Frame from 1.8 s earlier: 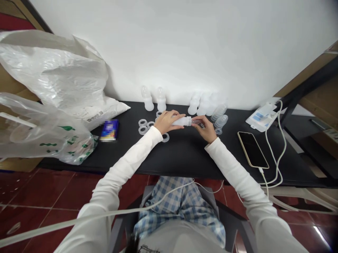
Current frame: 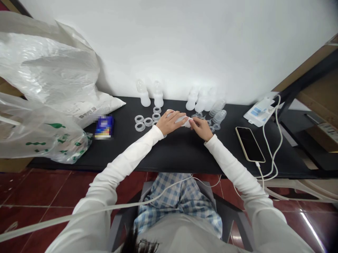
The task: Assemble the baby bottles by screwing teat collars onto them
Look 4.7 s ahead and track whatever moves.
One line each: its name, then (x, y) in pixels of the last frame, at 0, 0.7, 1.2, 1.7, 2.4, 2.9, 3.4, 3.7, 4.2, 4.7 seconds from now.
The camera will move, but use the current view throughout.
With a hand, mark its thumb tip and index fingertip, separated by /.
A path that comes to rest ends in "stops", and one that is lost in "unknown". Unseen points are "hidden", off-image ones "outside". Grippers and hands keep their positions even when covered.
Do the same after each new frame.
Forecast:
frosted baby bottle: (180, 122) (176, 116) (177, 118) (175, 130) (169, 115) (140, 103) (146, 101) stops
translucent collar with teat: (189, 122) (183, 116) (185, 118) (188, 126) (178, 114) (138, 92) (144, 90) stops
translucent collar ring: (157, 110) (157, 110) (157, 110) (157, 110) (157, 110) (157, 110) (157, 110) (162, 109) (172, 107) (180, 114)
clear dome bottle cap: (220, 116) (222, 114) (204, 118) (194, 126) (183, 114) (136, 88) (142, 83) stops
left hand: (182, 123)/(188, 119) (180, 122)/(179, 113) (181, 124)/(180, 112) (187, 130)/(186, 125) (175, 118)/(172, 108) (143, 101)/(133, 97) (150, 103)/(141, 97) (160, 110)/(157, 107) (171, 107)/(169, 107) (177, 113)/(179, 109)
right hand: (189, 120)/(191, 127) (218, 107)/(225, 107) (210, 114)/(206, 111) (198, 124)/(191, 120) (190, 114)/(186, 112) (189, 120)/(189, 118) (191, 120)/(188, 118) (193, 119)/(187, 117) (186, 115)/(181, 112) (186, 114)/(185, 112)

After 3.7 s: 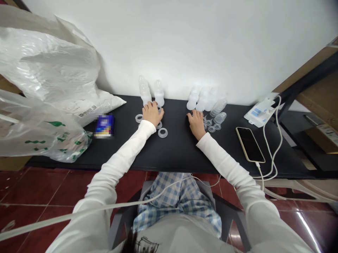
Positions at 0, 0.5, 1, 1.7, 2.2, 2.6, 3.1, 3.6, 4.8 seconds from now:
translucent collar ring: (163, 108) (173, 106) (181, 114) (182, 116) (180, 119) (180, 120) (179, 119) (181, 120) (209, 106)
clear silicone teat: hidden (184, 115) (184, 117) (182, 117) (180, 118) (180, 119) (179, 119) (181, 119) (212, 106)
left hand: (161, 110)/(157, 106) (172, 107)/(169, 107) (178, 113)/(179, 109) (182, 114)/(183, 112) (182, 118)/(179, 117) (181, 118)/(179, 118) (179, 120)/(177, 117) (181, 120)/(178, 117) (194, 106)/(187, 95)
right hand: (194, 119)/(188, 116) (187, 114)/(182, 112) (187, 114)/(186, 112) (184, 114)/(185, 112) (181, 117)/(183, 116) (180, 117)/(183, 116) (179, 119)/(182, 118) (179, 118)/(184, 118) (206, 103)/(210, 105)

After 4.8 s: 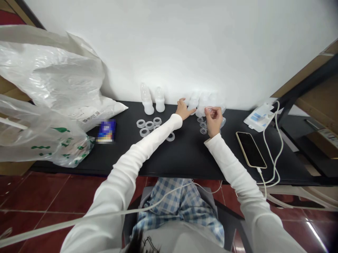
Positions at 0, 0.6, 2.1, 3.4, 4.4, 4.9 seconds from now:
frosted baby bottle: (193, 104) (183, 112) (175, 120) (179, 122) (178, 120) (177, 119)
translucent collar ring: (208, 111) (198, 112) (188, 121) (190, 126) (188, 120) (186, 119)
clear silicone teat: (211, 112) (204, 112) (193, 121) hidden (193, 121) (192, 119)
left hand: (194, 111)/(186, 100) (184, 117)/(184, 108) (178, 118)/(178, 115) (180, 124)/(183, 121) (179, 126)/(179, 116) (179, 125)/(176, 114)
right hand: (205, 108)/(209, 111) (201, 112)/(202, 109) (191, 122)/(191, 121) (191, 117)/(187, 131) (195, 119)/(195, 111) (221, 109)/(222, 104)

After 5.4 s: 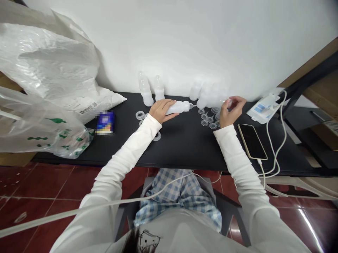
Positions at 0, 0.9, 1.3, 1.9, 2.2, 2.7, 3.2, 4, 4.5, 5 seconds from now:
frosted baby bottle: (175, 108) (180, 120) (181, 113) (156, 98) (155, 98) stops
translucent collar ring: (186, 106) (194, 120) (194, 113) (155, 89) stops
translucent collar ring: hidden (158, 113) (158, 113) (158, 113) (158, 113) (166, 113) (175, 113) (182, 111) (184, 114) (182, 116)
clear dome bottle cap: (227, 105) (201, 121) (198, 114) (154, 85) stops
left hand: (178, 114)/(175, 102) (188, 118)/(184, 118) (187, 120)/(187, 106) (160, 100)/(150, 95) (158, 102)/(150, 97) (170, 114)/(166, 110) (177, 115)/(177, 110) (180, 110)/(180, 108) (182, 113)/(183, 111) (183, 116)/(181, 113)
right hand: (226, 100)/(228, 98) (201, 115)/(196, 114) (206, 105)/(198, 111) (193, 115)/(193, 117) (197, 116)/(195, 115) (198, 118)/(195, 117) (203, 115)/(199, 112) (187, 115)/(189, 113) (184, 112)/(187, 109) (182, 113)/(182, 113)

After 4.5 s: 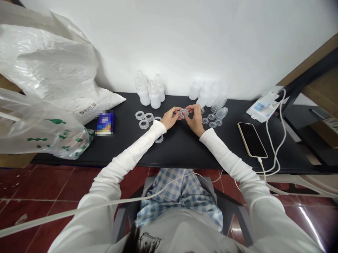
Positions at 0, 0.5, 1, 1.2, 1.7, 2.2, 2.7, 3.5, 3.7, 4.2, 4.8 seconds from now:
frosted baby bottle: (194, 91) (194, 91) (194, 91) (194, 91) (194, 91) (194, 91) (194, 91) (194, 91) (194, 91) (194, 91) (183, 106)
translucent collar ring: (184, 113) (182, 115) (181, 118) (181, 118) (181, 114) (181, 115) (181, 116) (182, 115) (185, 111) (199, 106) (198, 103)
clear silicone teat: (184, 114) (182, 115) (181, 117) (181, 117) (182, 116) (182, 117) (181, 116) (184, 111) (187, 110) (205, 107) (202, 106)
left hand: (182, 112)/(182, 110) (182, 115)/(181, 113) (182, 118)/(179, 116) (181, 117)/(180, 115) (181, 115)/(178, 117) (181, 117)/(178, 118) (181, 116)/(176, 119) (180, 113)/(180, 114) (183, 113)/(185, 110) (197, 89)/(191, 84) (188, 112)/(185, 100)
right hand: (184, 112)/(186, 108) (182, 113)/(182, 113) (180, 115)/(183, 114) (180, 115)/(183, 114) (182, 113)/(183, 111) (181, 114)/(183, 113) (180, 114)/(183, 114) (187, 112)/(187, 109) (187, 111)/(188, 109) (203, 103)/(204, 105) (200, 105)/(202, 103)

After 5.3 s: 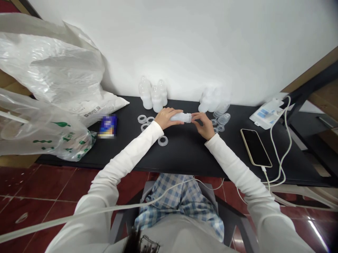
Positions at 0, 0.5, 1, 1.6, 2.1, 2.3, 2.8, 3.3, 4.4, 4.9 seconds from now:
frosted baby bottle: (178, 117) (178, 119) (181, 118) (178, 118) (178, 119) (178, 120) (181, 120) (179, 118) (179, 124) (179, 127)
translucent collar ring: (189, 118) (188, 118) (190, 119) (187, 119) (187, 119) (187, 121) (189, 121) (188, 118) (189, 125) (193, 124)
clear dome bottle cap: (224, 118) (224, 118) (224, 118) (224, 118) (224, 118) (224, 118) (224, 118) hidden (197, 125) (199, 124)
left hand: (183, 123)/(182, 112) (184, 120)/(182, 116) (185, 125)/(184, 113) (183, 125)/(183, 111) (183, 125)/(182, 112) (183, 127)/(182, 113) (183, 126)/(185, 114) (183, 123)/(181, 110) (186, 126)/(184, 118) (191, 116)/(187, 129)
right hand: (192, 120)/(190, 121) (194, 121)/(187, 121) (194, 118)/(190, 123) (187, 125)/(187, 115) (186, 125)/(187, 114) (186, 126)/(186, 117) (186, 124)/(187, 119) (217, 106)/(222, 99) (191, 125)/(192, 120) (205, 121)/(196, 119)

